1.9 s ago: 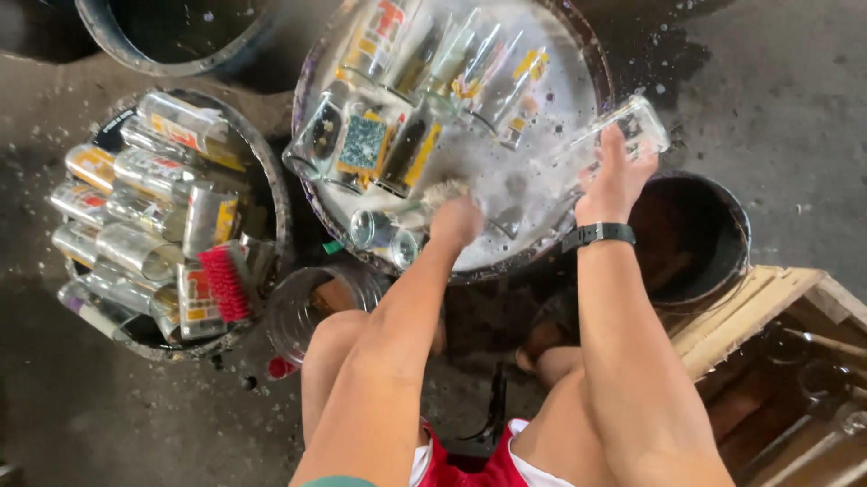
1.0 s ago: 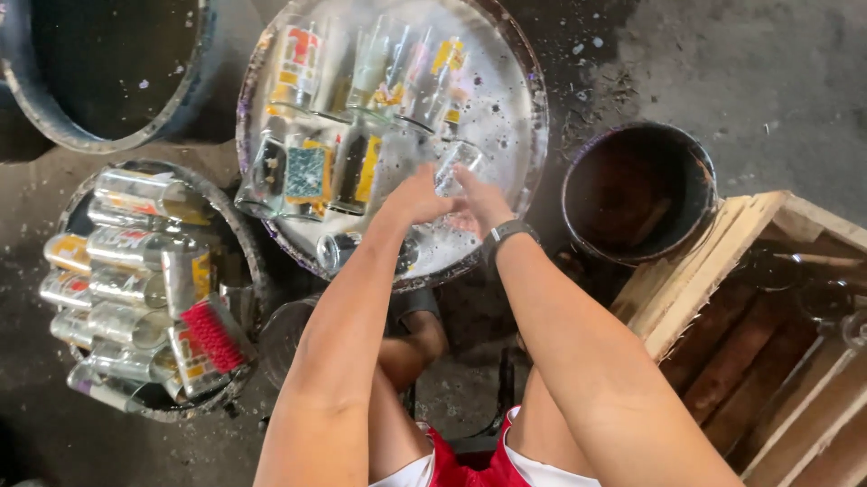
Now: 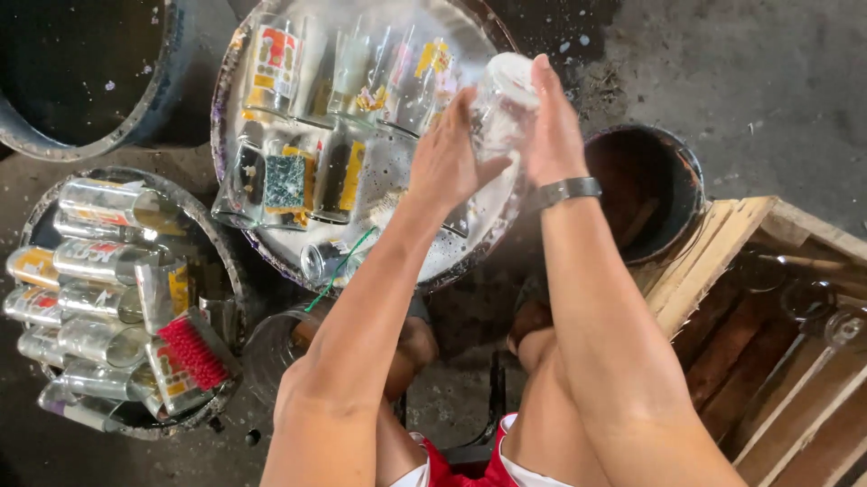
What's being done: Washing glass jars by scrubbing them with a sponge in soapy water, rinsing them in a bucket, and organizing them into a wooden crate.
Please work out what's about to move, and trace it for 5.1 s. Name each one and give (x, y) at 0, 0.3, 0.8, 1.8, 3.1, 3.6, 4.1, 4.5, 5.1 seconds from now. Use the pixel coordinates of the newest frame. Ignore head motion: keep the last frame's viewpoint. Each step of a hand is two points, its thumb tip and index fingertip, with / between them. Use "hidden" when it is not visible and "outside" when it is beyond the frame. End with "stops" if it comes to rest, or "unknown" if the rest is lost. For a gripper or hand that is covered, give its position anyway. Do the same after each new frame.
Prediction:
clear glass jar: (504, 111) (505, 129) (487, 142) (486, 125) (392, 172) (400, 163) (376, 177) (386, 171) (392, 147)
left hand: (512, 160)/(472, 95) (483, 160)/(485, 94) (490, 190)/(466, 126) (508, 162)/(453, 144) (362, 163)/(383, 147) (399, 166)/(401, 160) (302, 161)/(374, 171) (335, 145)/(387, 152) (346, 154)/(347, 107)
right hand: (537, 63)/(510, 74) (523, 100)/(519, 94) (491, 132)/(505, 123) (526, 133)/(518, 128) (332, 193)/(389, 130) (372, 186)/(395, 144) (391, 165)/(406, 145) (384, 153)/(385, 140) (375, 133)/(413, 95)

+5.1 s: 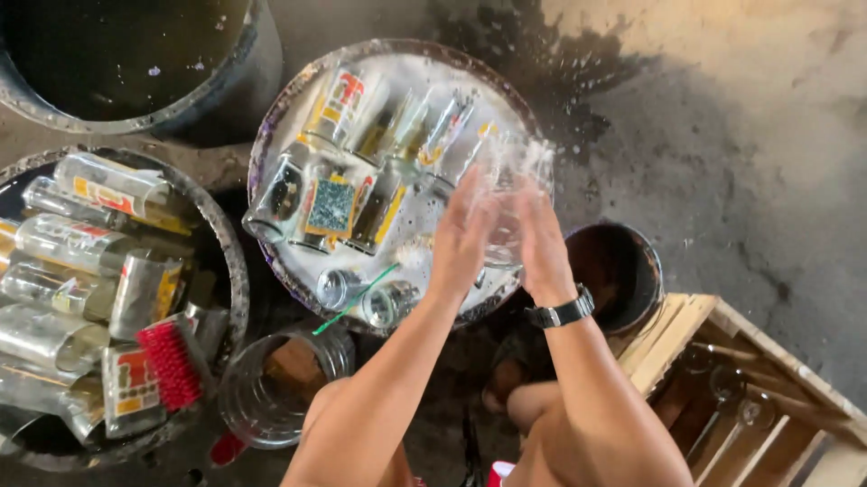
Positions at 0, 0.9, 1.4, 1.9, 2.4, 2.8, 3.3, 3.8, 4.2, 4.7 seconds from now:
clear glass jar: (515, 200) (597, 196) (592, 276) (606, 269) (599, 276) (594, 281) (599, 280) (595, 292) (593, 274) (599, 265)
left hand: (491, 198)/(482, 162) (471, 197)/(483, 190) (471, 235)/(478, 224) (614, 278)/(607, 279) (603, 250)/(575, 254) (592, 251)/(572, 267) (622, 254)/(586, 263) (626, 273)/(589, 261) (615, 271)/(573, 250) (618, 243)/(589, 244)
right hand: (516, 188)/(522, 165) (609, 202)/(592, 179) (585, 269)/(589, 274) (588, 301)/(598, 274) (591, 317)/(607, 297) (586, 294)/(594, 293) (604, 291)/(611, 291) (609, 283)/(602, 291) (589, 270)/(591, 270) (627, 246)/(609, 256)

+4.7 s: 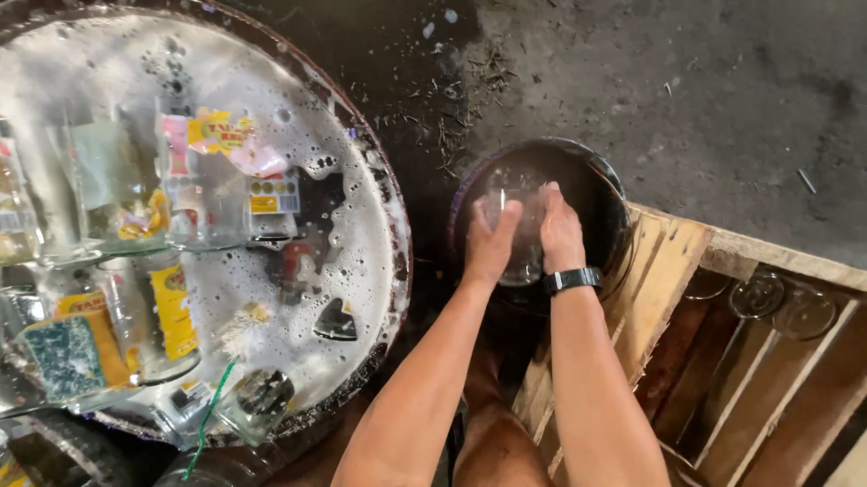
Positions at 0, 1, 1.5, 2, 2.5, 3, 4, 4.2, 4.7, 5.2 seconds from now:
clear glass jar: (515, 227) (534, 226) (526, 223) (524, 245) (515, 270) (643, 319) (670, 283) hidden hidden hidden
left hand: (522, 201)/(495, 197) (514, 200)/(497, 206) (535, 202)/(491, 209) (512, 220)/(525, 237) (494, 261)/(526, 265) (628, 383)/(609, 323) outside/(264, 462) outside/(252, 450) outside/(153, 457) (256, 419)/(238, 384)
right hand: (548, 184)/(535, 194) (555, 188)/(553, 211) (552, 215)/(550, 213) (556, 200)/(548, 191) (591, 256)/(564, 243) (698, 400)/(672, 350) (621, 335)/(660, 296) (619, 308)/(634, 275) (717, 384)/(742, 382) outside

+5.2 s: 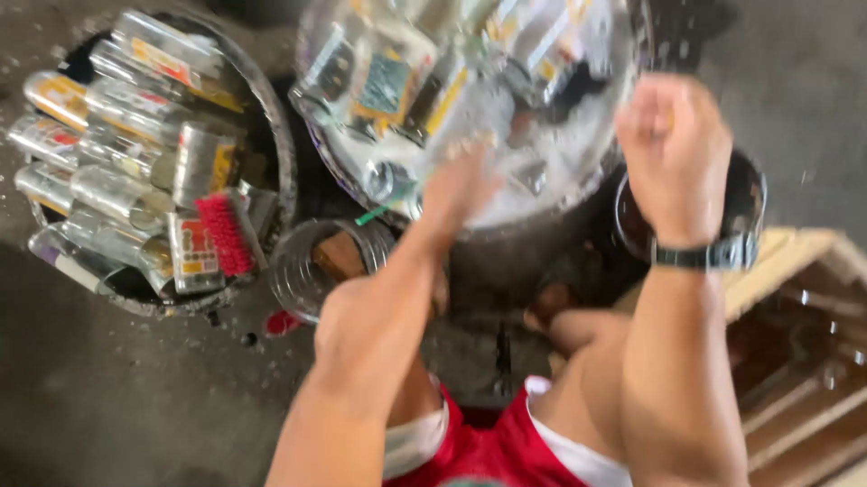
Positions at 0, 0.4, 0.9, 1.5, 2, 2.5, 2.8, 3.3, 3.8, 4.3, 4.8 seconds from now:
glass jar with yellow and pink label: (549, 34) (549, 34) (542, 35) (587, 73) (585, 106) (639, 102) (645, 102) (652, 90) (656, 102) (610, 91) (594, 93)
green and yellow sponge: (383, 87) (383, 87) (383, 87) (383, 87) (383, 87) (383, 87) (383, 87) (383, 87) (440, 99) (497, 112) (560, 105)
left hand: (500, 176)/(486, 156) (538, 77)/(527, 16) (548, 83)/(520, 13) (583, 115)/(556, 73) (546, 69)/(534, 82) (501, 86)/(466, 42) (451, 149)/(460, 140) (444, 118)/(443, 89) (387, 93)/(370, 65) (505, 121)/(495, 92) (525, 135)/(544, 71)
right hand: (630, 111)/(638, 87) (749, 60)/(749, 46) (804, 55)/(776, 44) (610, 89)/(588, 90) (570, 121)/(574, 90) (662, 80)/(663, 91) (682, 67)/(665, 72) (691, 56)/(648, 63) (696, 73)/(662, 73) (645, 86)/(604, 87) (621, 91)/(595, 93)

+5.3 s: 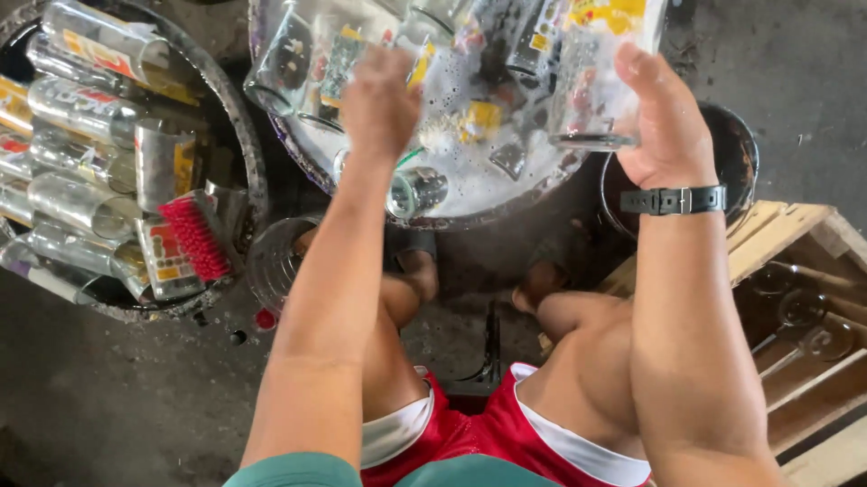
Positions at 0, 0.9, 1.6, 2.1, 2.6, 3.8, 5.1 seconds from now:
glass jar with yellow and pink label: (604, 68) (690, 56) (640, 40) (546, 72) (522, 94) (522, 98) (531, 91)
dark steel wool scrubber: hidden hidden (464, 51) (504, 83) (445, 59) (451, 66) (473, 55)
left hand: (408, 85)/(414, 74) (475, 99)/(471, 85) (440, 73)/(447, 34) (506, 101)/(486, 49) (450, 59)/(459, 43) (464, 63)/(456, 59) (480, 65)/(476, 50)
right hand: (631, 52)/(616, 47) (742, 15)/(727, 26) (680, 36)/(615, 8) (571, 63)/(550, 58) (552, 145)/(526, 101) (520, 103)/(552, 78) (547, 102)/(521, 45)

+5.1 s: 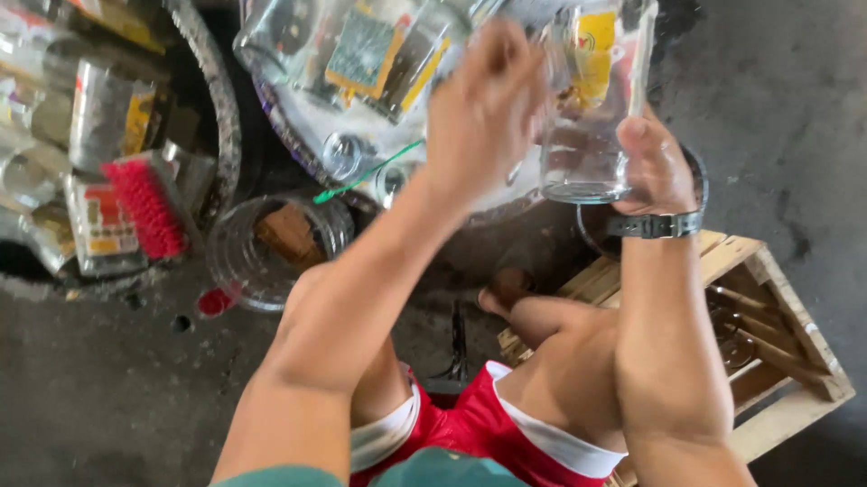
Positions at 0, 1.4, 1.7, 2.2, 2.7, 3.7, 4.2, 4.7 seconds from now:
glass jar with yellow and pink label: (593, 106) (572, 110) (582, 108) (594, 100) (591, 90) (584, 102) (572, 94) (594, 90)
dark steel wool scrubber: (542, 61) (519, 66) (529, 68) (550, 76) (552, 107) (547, 89) (533, 36) (539, 24)
left hand: (542, 72)/(551, 57) (529, 64)/(532, 51) (537, 62)/(550, 43) (549, 81)/(555, 77) (554, 108)/(558, 94) (567, 88)/(568, 70) (538, 49)/(537, 44) (554, 32)/(548, 20)
right hand: (624, 120)/(579, 59) (570, 124)/(595, 40) (596, 113)/(608, 35) (618, 106)/(584, 51) (601, 97)/(593, 51) (588, 123)/(594, 33) (601, 100)/(595, 70) (656, 75)/(583, 42)

